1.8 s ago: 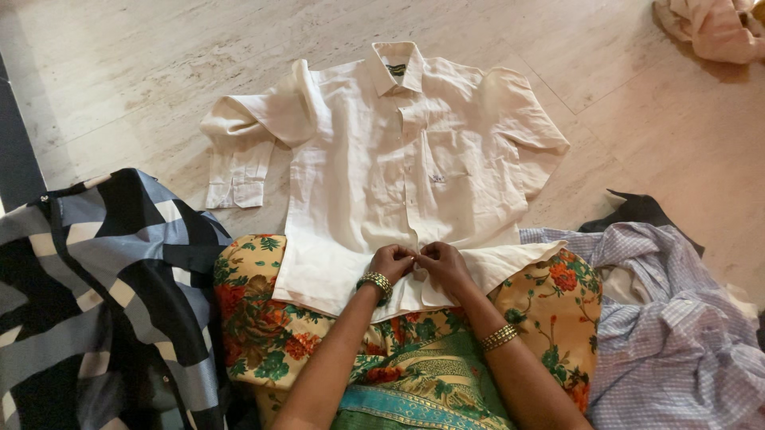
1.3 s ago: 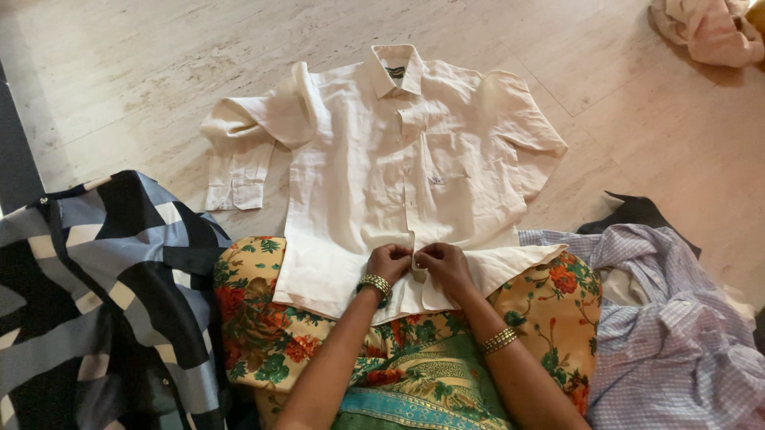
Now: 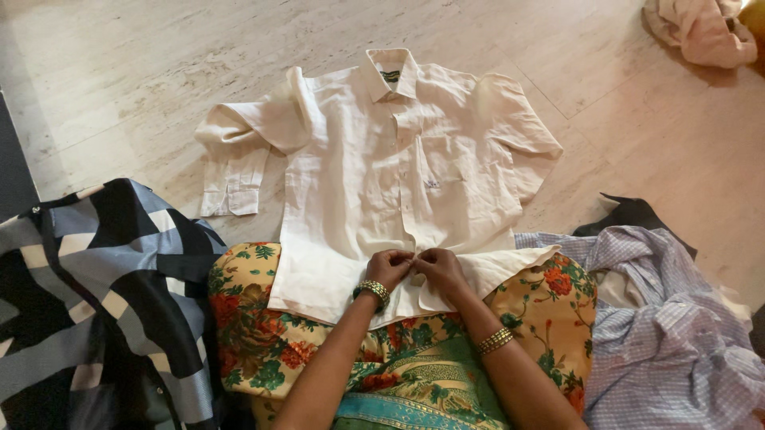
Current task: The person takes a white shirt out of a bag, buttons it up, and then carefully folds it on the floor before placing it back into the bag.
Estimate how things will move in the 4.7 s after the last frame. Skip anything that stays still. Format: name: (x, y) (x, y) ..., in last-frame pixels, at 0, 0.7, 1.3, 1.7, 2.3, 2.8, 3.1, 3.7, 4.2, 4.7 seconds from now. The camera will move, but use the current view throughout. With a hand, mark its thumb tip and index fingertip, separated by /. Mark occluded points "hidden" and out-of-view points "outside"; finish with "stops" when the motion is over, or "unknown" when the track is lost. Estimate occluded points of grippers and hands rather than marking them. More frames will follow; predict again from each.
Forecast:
left hand: (410, 263)/(412, 257) (411, 257)/(414, 248) (412, 257)/(414, 249) (409, 257)/(409, 248) (406, 254)/(403, 245) (416, 273)/(415, 271) (419, 276)/(413, 274) (406, 254)/(404, 252) (410, 245)/(411, 244) (413, 245)/(413, 247)
right hand: (413, 261)/(415, 263) (424, 250)/(420, 251) (419, 255)/(418, 253) (413, 261)/(415, 257) (409, 264)/(414, 255) (420, 251)/(425, 257) (406, 257)/(419, 244) (413, 253)/(419, 252) stops

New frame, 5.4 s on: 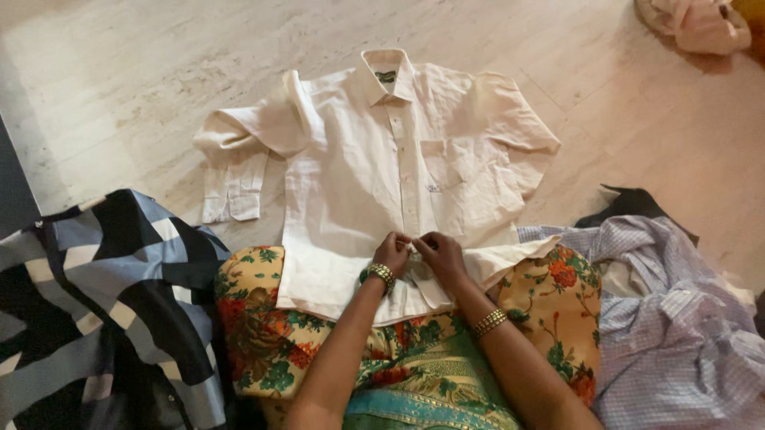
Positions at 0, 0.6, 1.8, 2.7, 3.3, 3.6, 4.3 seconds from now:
right hand: (416, 242)/(419, 241) (400, 240)/(415, 230) (406, 249)/(411, 250) (412, 241)/(415, 238) (411, 243)/(412, 241) stops

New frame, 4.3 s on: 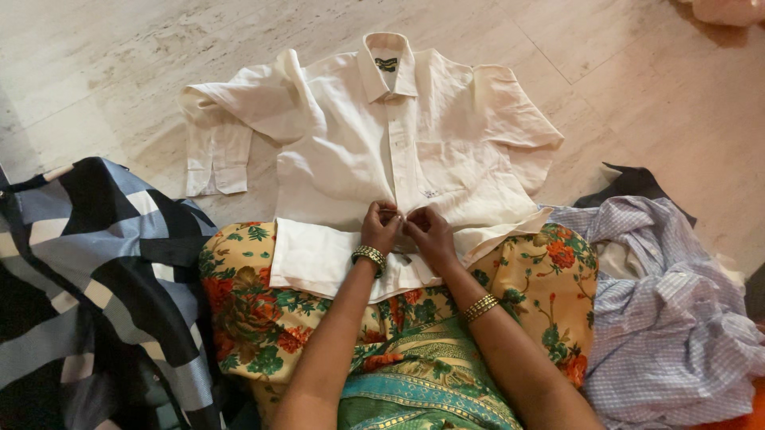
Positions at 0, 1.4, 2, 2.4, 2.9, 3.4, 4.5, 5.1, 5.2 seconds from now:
white button-up shirt: (396, 177) (410, 216) (409, 227) (411, 222) (405, 224) (406, 231) (406, 235) (407, 241) (407, 242)
left hand: (398, 218)/(393, 208) (258, 416)/(264, 394) (395, 187)/(391, 182) (390, 215)/(388, 209) (394, 217)/(392, 211) (400, 214)/(400, 213) (399, 214)/(395, 209) (407, 240)/(401, 240) (406, 236)/(400, 238)
right hand: (407, 223)/(411, 220) (633, 263)/(635, 246) (410, 181)/(412, 176) (395, 206)/(407, 197) (399, 209)/(408, 207) (409, 214)/(411, 210) (407, 215)/(406, 214) (397, 211)/(409, 200) (389, 212)/(404, 194)

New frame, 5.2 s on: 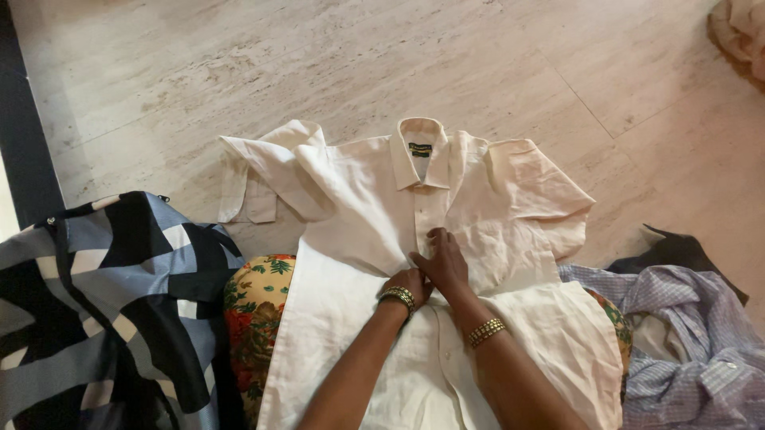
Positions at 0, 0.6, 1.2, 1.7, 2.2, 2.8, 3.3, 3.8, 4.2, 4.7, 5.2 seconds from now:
left hand: (430, 280)/(423, 281) (420, 248)/(415, 241) (419, 247)/(417, 246) (423, 244)/(422, 238) (420, 242)/(421, 236) (421, 241)/(417, 238) (424, 258)/(423, 252) (429, 251)/(431, 247) (430, 257)/(429, 247) (434, 258)/(433, 255) (428, 265)/(429, 261)
right hand: (415, 254)/(432, 237) (430, 248)/(435, 245) (429, 247)/(434, 245) (430, 247)/(434, 243) (430, 246)/(430, 244) (427, 249)/(431, 245) (429, 248)/(437, 247) (431, 260)/(440, 242) (443, 249)/(449, 243) (443, 257)/(450, 242) (438, 272)/(445, 255)

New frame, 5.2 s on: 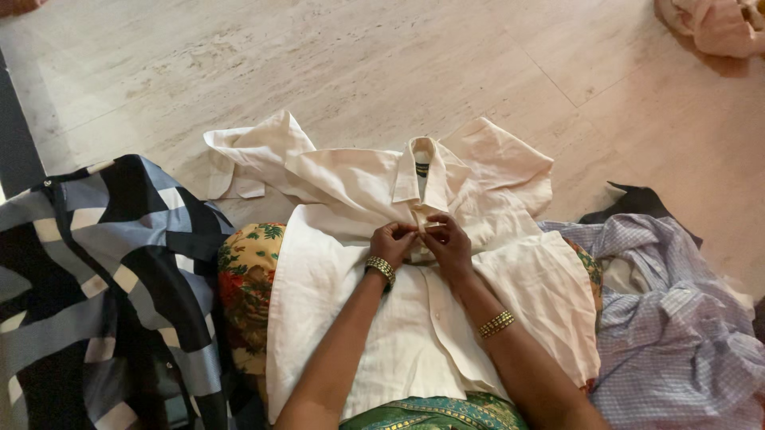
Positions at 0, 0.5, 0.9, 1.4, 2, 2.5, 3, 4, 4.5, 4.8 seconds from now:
white button-up shirt: (421, 265) (421, 267) (422, 267) (421, 269) (418, 271) (451, 245) (462, 250) (487, 110) (444, 143) (434, 152)
left hand: (414, 233)/(415, 230) (416, 236)/(419, 233) (416, 233)/(413, 230) (412, 231)/(407, 226) (325, 275)/(301, 253) (460, 351)/(446, 320) (368, 206)/(344, 204) (319, 8)/outside (387, 173)/(381, 148) (368, 189)/(354, 154)
right hand: (423, 235)/(429, 220) (421, 240)/(425, 223) (420, 244)/(422, 226) (421, 241)/(422, 234) (424, 238)/(423, 226) (423, 294)/(419, 264) (508, 341)/(493, 299) (672, 19)/outside (442, 212)/(453, 183) (440, 208)/(453, 181)

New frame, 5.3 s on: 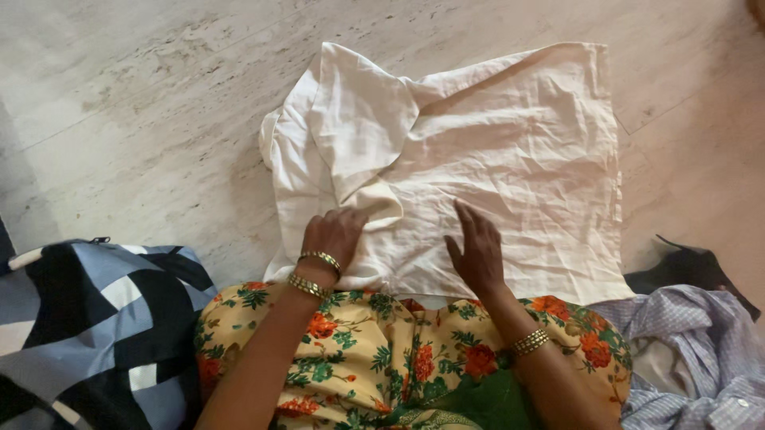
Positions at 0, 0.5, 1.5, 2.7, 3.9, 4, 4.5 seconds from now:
white button-up shirt: (460, 179) (441, 172) (431, 156) (439, 140) (451, 161) (454, 163) (454, 171)
left hand: (351, 230)/(359, 225) (367, 217)/(354, 200) (360, 176)/(337, 141) (340, 159)/(326, 129) (288, 216)/(279, 211) (291, 234)/(280, 219) (337, 299)/(302, 263)
right hand: (439, 240)/(454, 202) (418, 110)/(434, 84) (476, 183)/(502, 161) (479, 164)/(501, 132) (442, 280)/(451, 238) (443, 281)/(450, 239) (457, 270)/(460, 268)

